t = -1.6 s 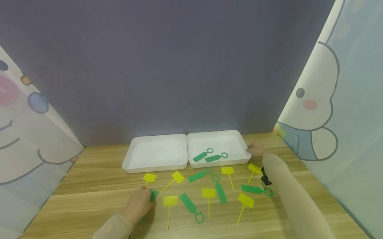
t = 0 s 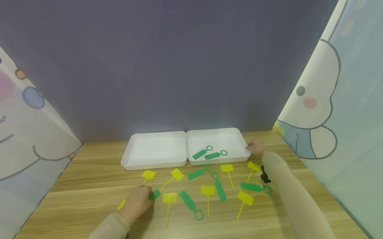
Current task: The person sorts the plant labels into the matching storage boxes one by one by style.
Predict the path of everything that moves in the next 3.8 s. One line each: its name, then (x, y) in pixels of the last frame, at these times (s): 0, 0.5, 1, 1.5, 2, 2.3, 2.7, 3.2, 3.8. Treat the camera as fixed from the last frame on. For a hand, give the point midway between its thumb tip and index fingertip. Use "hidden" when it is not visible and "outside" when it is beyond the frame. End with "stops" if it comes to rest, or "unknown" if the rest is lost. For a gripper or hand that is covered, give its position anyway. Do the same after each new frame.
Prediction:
green plant label with ring: (154, 195) (153, 196) (153, 197) (157, 192) (170, 184) (184, 170) (199, 153) (212, 140) (211, 137)
left hand: (147, 203) (146, 204) (146, 204) (154, 200) (167, 191) (182, 175) (197, 157) (211, 142) (208, 139)

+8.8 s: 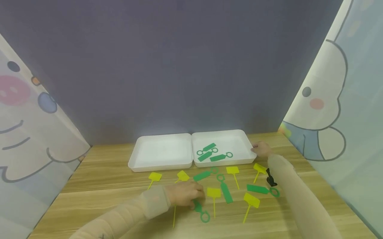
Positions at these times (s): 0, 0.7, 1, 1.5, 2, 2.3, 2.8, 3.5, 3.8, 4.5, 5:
green plant label with ring: (198, 206) (199, 207) (199, 207) (199, 205) (200, 206) (200, 204) (203, 195) (210, 164) (212, 153) (218, 149) (217, 149)
left hand: (199, 209) (197, 211) (196, 211) (197, 210) (198, 211) (198, 209) (200, 200) (210, 168) (213, 157) (218, 153) (216, 154)

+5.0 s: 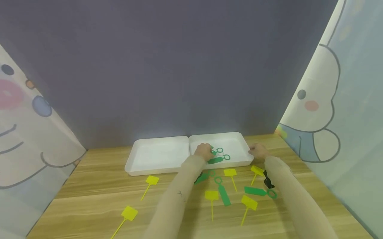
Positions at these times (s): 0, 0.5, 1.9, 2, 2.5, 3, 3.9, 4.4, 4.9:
left hand: (213, 156) (214, 159) (219, 156) (219, 155) (218, 153) (214, 154) (212, 156) (212, 163) (207, 175)

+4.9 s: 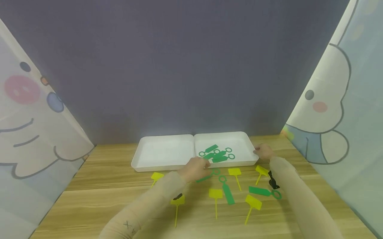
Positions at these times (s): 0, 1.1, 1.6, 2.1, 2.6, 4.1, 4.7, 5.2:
green plant label with ring: (206, 177) (210, 175) (211, 175) (210, 177) (209, 178) (221, 157) (233, 153) (236, 155)
left hand: (211, 173) (207, 181) (205, 181) (204, 181) (206, 183) (218, 162) (233, 158) (237, 160)

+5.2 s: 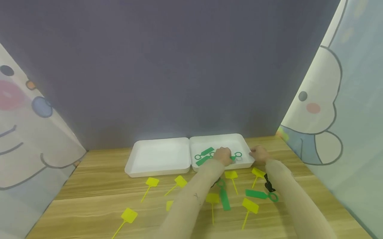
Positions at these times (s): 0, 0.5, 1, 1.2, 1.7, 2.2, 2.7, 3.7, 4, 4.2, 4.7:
left hand: (233, 162) (236, 163) (238, 163) (237, 163) (236, 162) (239, 163) (235, 181) (228, 203) (228, 205) (228, 206) (227, 209)

